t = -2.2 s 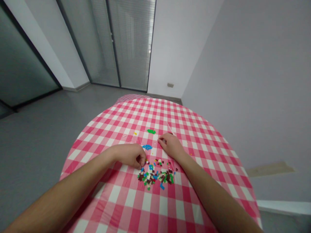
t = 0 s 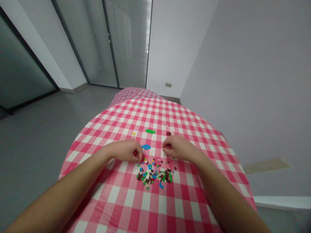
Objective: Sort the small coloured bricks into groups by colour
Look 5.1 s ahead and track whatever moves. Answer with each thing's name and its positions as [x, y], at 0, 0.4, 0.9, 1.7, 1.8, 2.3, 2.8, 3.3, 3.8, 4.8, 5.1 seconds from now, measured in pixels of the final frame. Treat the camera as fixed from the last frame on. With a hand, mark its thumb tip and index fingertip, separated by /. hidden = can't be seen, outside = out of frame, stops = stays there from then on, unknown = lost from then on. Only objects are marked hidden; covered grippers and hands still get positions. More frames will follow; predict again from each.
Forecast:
small green brick: [169, 154] [174, 158] [174, 158] [164, 148] [162, 148] [160, 144] [158, 141] [156, 139] [155, 138] [153, 134] hidden
small cream brick: [163, 148] [190, 140] [185, 142] hidden hidden hidden [185, 143] stops
right hand: [167, 149]/[165, 152] [195, 141]/[196, 145] [189, 142]/[187, 144] [168, 150]/[166, 152] [165, 148]/[163, 151] [162, 145]/[161, 145] [163, 143]/[156, 141] [162, 143]/[155, 139] [161, 142]/[154, 137] [161, 142]/[154, 135] [161, 150]/[154, 150]

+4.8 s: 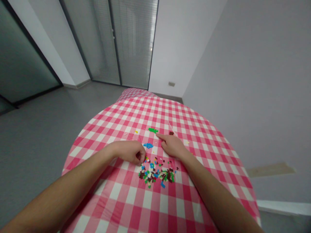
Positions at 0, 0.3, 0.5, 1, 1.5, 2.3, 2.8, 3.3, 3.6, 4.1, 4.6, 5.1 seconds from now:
small green brick: hidden hidden hidden [152, 163] [161, 140] [161, 136] [159, 133] [158, 132] [158, 132] hidden hidden hidden
small green brick: hidden hidden hidden hidden hidden hidden hidden hidden hidden [153, 159] [154, 150] [152, 142]
left hand: [137, 163]/[140, 166] [136, 163]/[138, 164] [136, 163]/[137, 163] [135, 163]/[138, 164] [136, 164]/[137, 164] [137, 163]/[137, 164] [137, 163]/[138, 164] [137, 163]/[138, 164] [136, 164]/[138, 164] [137, 165]/[141, 166] [143, 159]/[144, 163] [152, 144]/[149, 143]
right hand: [163, 141]/[156, 134] [163, 149]/[156, 150] [161, 160]/[154, 163] [154, 166]/[152, 166] [162, 143]/[162, 147] [162, 137]/[162, 139] [162, 137]/[160, 136] [161, 137]/[159, 134] [162, 138]/[159, 134] [158, 159]/[153, 162] [157, 152]/[154, 154] [153, 144]/[151, 144]

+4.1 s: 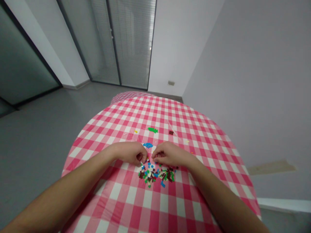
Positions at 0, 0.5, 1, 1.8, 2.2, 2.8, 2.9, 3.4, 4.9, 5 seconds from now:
small green brick: [153, 159] [154, 150] [152, 142] [161, 139] [160, 139] [157, 137] [157, 136] [157, 133] stops
left hand: [137, 164]/[141, 166] [143, 158]/[144, 162] [152, 143]/[148, 142] [149, 145]/[149, 145] [149, 145]/[149, 146] [146, 144]/[148, 145] [146, 144]/[147, 145] [144, 146]/[146, 146] [136, 166]/[139, 169] [137, 167]/[139, 169]
right hand: [157, 159]/[153, 162] [157, 151]/[153, 153] [152, 144]/[150, 144] [162, 140]/[159, 140] [164, 140]/[161, 140] [160, 140]/[157, 139] [159, 140]/[156, 138] [161, 139]/[157, 137] [159, 162]/[154, 162] [160, 163]/[155, 162]

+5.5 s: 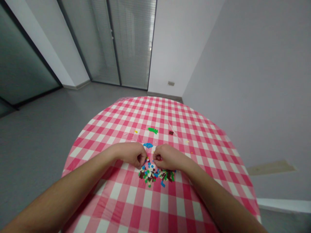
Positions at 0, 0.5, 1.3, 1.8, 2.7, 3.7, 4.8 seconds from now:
small blue brick: [154, 161] [158, 145] [158, 146] [154, 146] [153, 145] hidden hidden
small dark brown brick: hidden [158, 159] [158, 159] [158, 159] [162, 147] [173, 134] [173, 134]
right hand: [157, 161]/[157, 165] [162, 147]/[158, 146] [162, 147]/[159, 150] [157, 147]/[154, 149] [166, 148]/[163, 148] [174, 136]/[174, 137] unknown

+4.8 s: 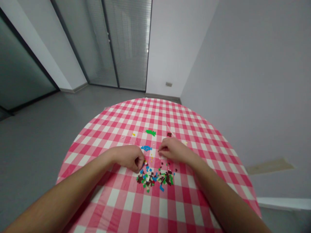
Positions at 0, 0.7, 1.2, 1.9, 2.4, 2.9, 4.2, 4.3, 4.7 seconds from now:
small dark brown brick: [162, 164] [162, 164] [162, 164] [162, 163] [172, 137] [171, 136] hidden hidden hidden
small dark brown brick: [169, 164] [169, 164] [169, 164] [169, 164] [169, 164] [169, 164] [168, 164] [168, 163] [169, 149]

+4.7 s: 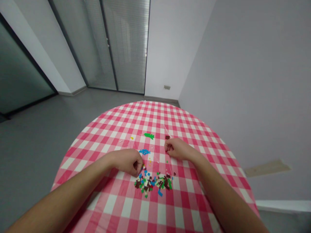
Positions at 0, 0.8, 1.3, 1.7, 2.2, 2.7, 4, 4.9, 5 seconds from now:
small dark brown brick: [167, 152] [167, 144] [168, 141] [167, 140] [167, 140] [168, 140] hidden hidden hidden
small dark brown brick: [174, 174] [174, 174] [174, 174] [174, 174] [174, 174] [174, 174] [169, 143] stops
right hand: [171, 152]/[167, 153] [169, 145]/[167, 146] [169, 141]/[169, 145] [168, 141]/[170, 146] [168, 140]/[170, 145] [178, 169]/[174, 166] [170, 142]/[171, 144] [170, 143]/[169, 147] [171, 144]/[171, 149]

